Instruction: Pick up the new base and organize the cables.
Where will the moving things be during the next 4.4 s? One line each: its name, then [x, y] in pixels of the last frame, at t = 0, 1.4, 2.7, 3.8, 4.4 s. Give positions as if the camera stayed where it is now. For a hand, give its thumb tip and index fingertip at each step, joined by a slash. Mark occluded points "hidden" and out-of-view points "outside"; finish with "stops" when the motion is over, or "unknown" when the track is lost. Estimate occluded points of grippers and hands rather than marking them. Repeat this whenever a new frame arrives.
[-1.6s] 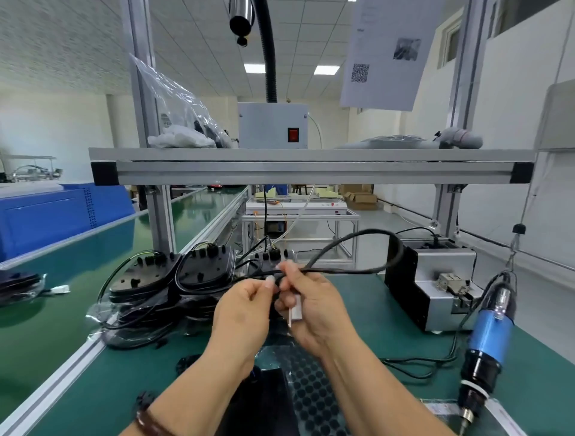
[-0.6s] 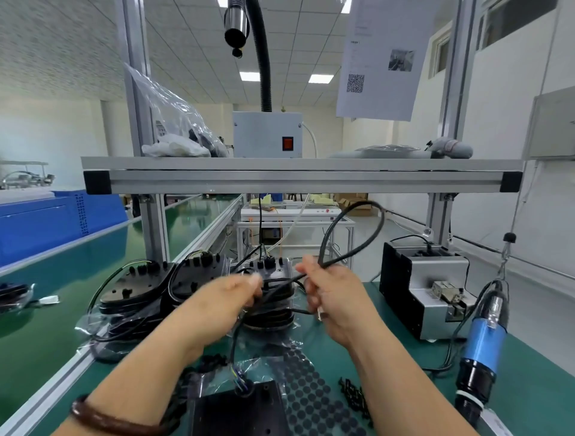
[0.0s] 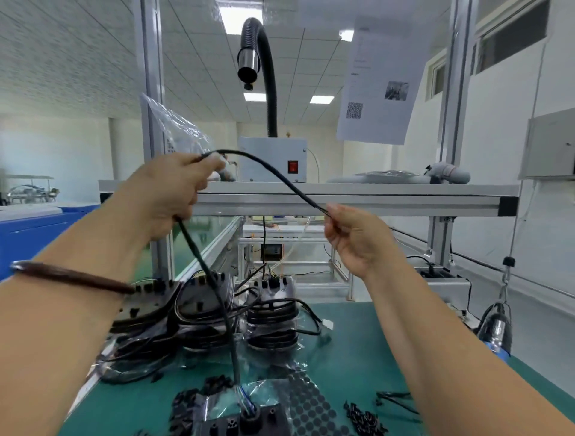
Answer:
black oval plastic base: [244, 424] [244, 424] outside outside outside
black cable with white connector: [247, 156] [285, 232] [344, 285] [329, 350] [323, 338]
left hand: [218, 151]/[223, 168] [253, 235]/[253, 248] [265, 400]/[275, 386] [259, 428]/[266, 405] [262, 392]/[262, 388]
right hand: [324, 211]/[324, 210] [397, 205]/[401, 203] [279, 297]/[275, 306] [238, 382]/[247, 390] [245, 365]/[251, 375]

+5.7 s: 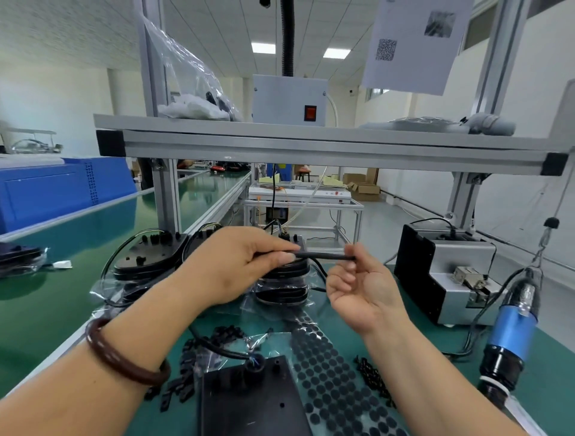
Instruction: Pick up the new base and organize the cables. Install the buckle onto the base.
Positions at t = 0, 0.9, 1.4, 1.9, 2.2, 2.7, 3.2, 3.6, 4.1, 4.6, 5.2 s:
black oval plastic base: [252, 403] [252, 403] [252, 403] [244, 404] [259, 418] [261, 421] outside outside outside outside outside
black cable with white connector: [305, 254] [299, 268] [286, 252] [251, 307] [253, 315] [216, 348] [218, 352] [247, 339] [247, 339] [210, 377] [202, 368]
small black plastic buckle: hidden hidden hidden hidden hidden hidden [257, 330] [263, 314] [249, 325] [242, 359] [237, 371]
left hand: [294, 253]/[307, 237] [281, 266]/[275, 271] [260, 247]/[265, 236] [226, 357]/[243, 339] [252, 374]/[275, 362] [252, 386]/[276, 363] [246, 387]/[253, 378] [237, 348]/[247, 341] [243, 328]/[251, 335] [236, 384]/[242, 381] [234, 374]/[234, 376]
right hand: [351, 239]/[348, 248] [418, 260]/[416, 261] [408, 258]/[403, 261] [358, 267]/[350, 269] [352, 286]/[340, 289] [259, 350]/[256, 342] [258, 334]/[256, 330] [261, 306]/[262, 316] [259, 291]/[248, 316] [234, 349]/[245, 357] [232, 361]/[243, 369]

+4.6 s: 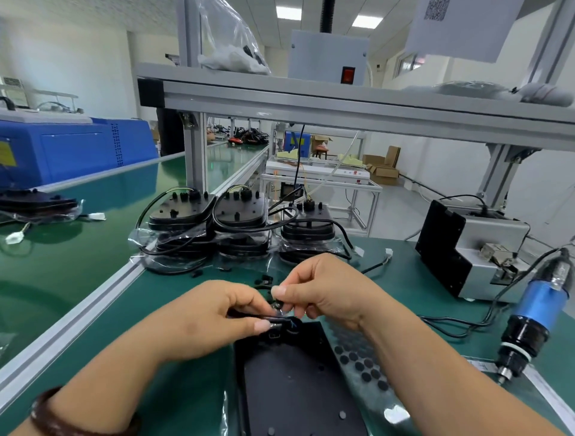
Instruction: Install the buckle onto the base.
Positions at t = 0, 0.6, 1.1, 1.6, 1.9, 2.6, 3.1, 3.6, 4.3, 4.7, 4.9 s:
black oval plastic base: [295, 382] [294, 385] [296, 387] [300, 399] [306, 404] [306, 397] [307, 397] [308, 400] stops
black cable with white connector: [247, 315] [240, 307] [246, 308] [256, 324] [278, 297] [292, 295] [287, 296] [284, 297] [280, 298] stops
small black plastic buckle: [276, 303] [271, 312] [270, 318] [275, 322] [278, 324] [285, 329] [283, 330] [284, 330] [282, 327] stops
small black screw: hidden hidden hidden hidden hidden hidden [379, 293] [302, 292] [283, 319] stops
left hand: [270, 324]/[276, 322] [268, 315]/[269, 317] [267, 319]/[275, 317] [285, 335]/[265, 323] [291, 340]/[280, 331] [291, 340]/[276, 332] [290, 343]/[279, 327] [289, 341]/[281, 319] [288, 332]/[286, 317] [286, 327]/[288, 315] [285, 327]/[287, 317]
right hand: [268, 293]/[279, 301] [266, 304]/[277, 311] [271, 321]/[273, 317] [268, 315]/[267, 322] [276, 317]/[278, 325] [380, 307]/[385, 317] [376, 288]/[380, 298] [302, 302]/[302, 298] [285, 317]/[280, 316] [286, 315]/[281, 319] [284, 317]/[280, 321]

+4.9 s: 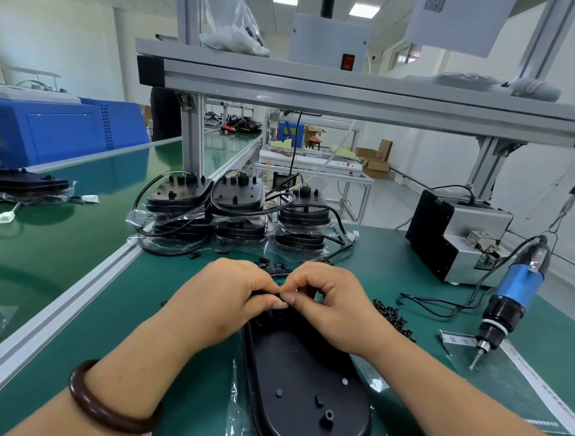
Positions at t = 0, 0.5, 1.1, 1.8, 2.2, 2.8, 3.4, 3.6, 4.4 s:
black cable with white connector: [279, 275] [288, 276] [282, 271] [284, 271] [283, 273] [278, 275] [274, 277] [277, 277] [294, 274]
small black plastic buckle: [280, 298] [273, 303] [264, 308] [280, 306] hidden hidden hidden hidden [285, 302]
left hand: [285, 302]/[286, 293] [276, 292]/[281, 286] [286, 321]/[284, 291] [292, 309]/[292, 280] [295, 309]/[289, 290] [291, 313]/[282, 296] [293, 315]/[291, 302] [292, 317]/[294, 310] [290, 318]/[283, 306]
right hand: [284, 293]/[281, 296] [282, 297]/[279, 294] [286, 304]/[286, 309] [288, 305]/[289, 308] [297, 288]/[289, 287] [273, 303]/[288, 303] [274, 302]/[282, 282] [273, 302]/[283, 285] [544, 237]/[544, 245]

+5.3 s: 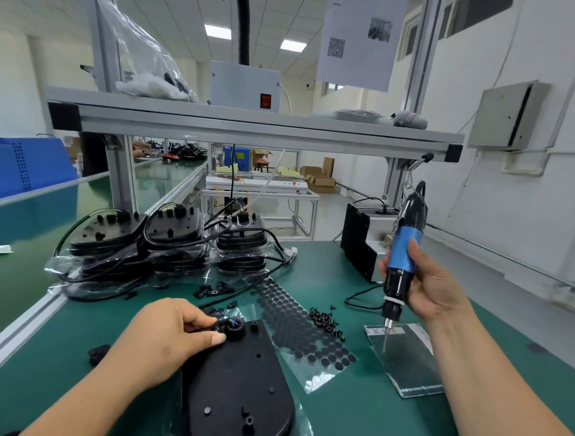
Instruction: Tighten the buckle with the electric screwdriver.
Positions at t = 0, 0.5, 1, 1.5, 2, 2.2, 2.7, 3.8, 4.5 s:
black oval plastic base: [238, 379] [240, 382] [243, 386] [247, 393] [248, 393] [249, 393] [249, 394] [246, 392] [242, 396]
black cable with white connector: [226, 296] [223, 297] [209, 301] [210, 300] [209, 302] stops
blue and black electric screwdriver: [402, 254] [295, 235] [241, 213] [231, 226] [224, 229] [222, 229] [198, 229] [205, 221] [206, 224]
left hand: [228, 338]/[220, 331] [226, 336]/[217, 326] [226, 333]/[219, 320] [225, 333]/[218, 322] [226, 335]/[217, 322] [226, 334]/[219, 322] [226, 333]/[221, 316] stops
right hand: [407, 241]/[390, 243] [301, 210]/[286, 220] [240, 196]/[234, 183] [221, 209]/[229, 196] [218, 206]/[226, 194] [216, 206]/[223, 193] [191, 216]/[197, 197] [188, 217]/[192, 202] [191, 224]/[186, 205]

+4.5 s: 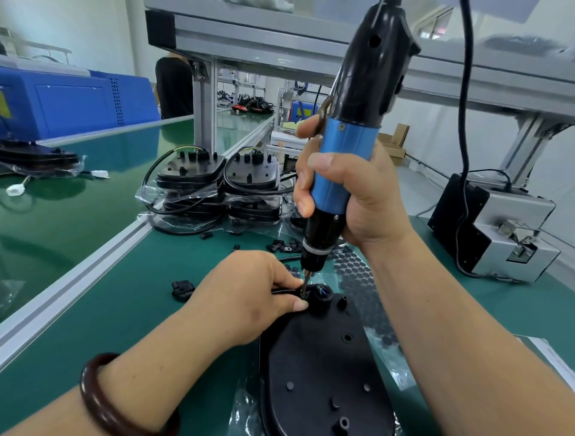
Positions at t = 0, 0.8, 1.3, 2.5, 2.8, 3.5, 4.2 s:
black oval plastic base: [323, 370] [312, 372] [307, 372] [343, 364] [347, 367] [349, 371] [347, 366]
black cable with white connector: [289, 260] [292, 260] [293, 259] [307, 257] [316, 256] [299, 254] [300, 256]
small black plastic buckle: [304, 294] [305, 296] [308, 297] [324, 306] [327, 306] [326, 314] [338, 316]
blue and black electric screwdriver: [346, 157] [345, 156] [353, 156] [373, 166] [408, 166] [457, 142] [448, 150]
left hand: [309, 298]/[305, 275] [316, 298]/[311, 276] [316, 299]/[314, 274] [335, 305]/[326, 277] [340, 309]/[331, 280] [316, 305]/[342, 281] [347, 324]/[365, 285]
right hand: [305, 161]/[295, 137] [311, 164]/[290, 128] [318, 169]/[315, 155] [340, 124]/[350, 125] [382, 124]/[395, 126] [435, 79]/[451, 97] [416, 96]/[433, 110]

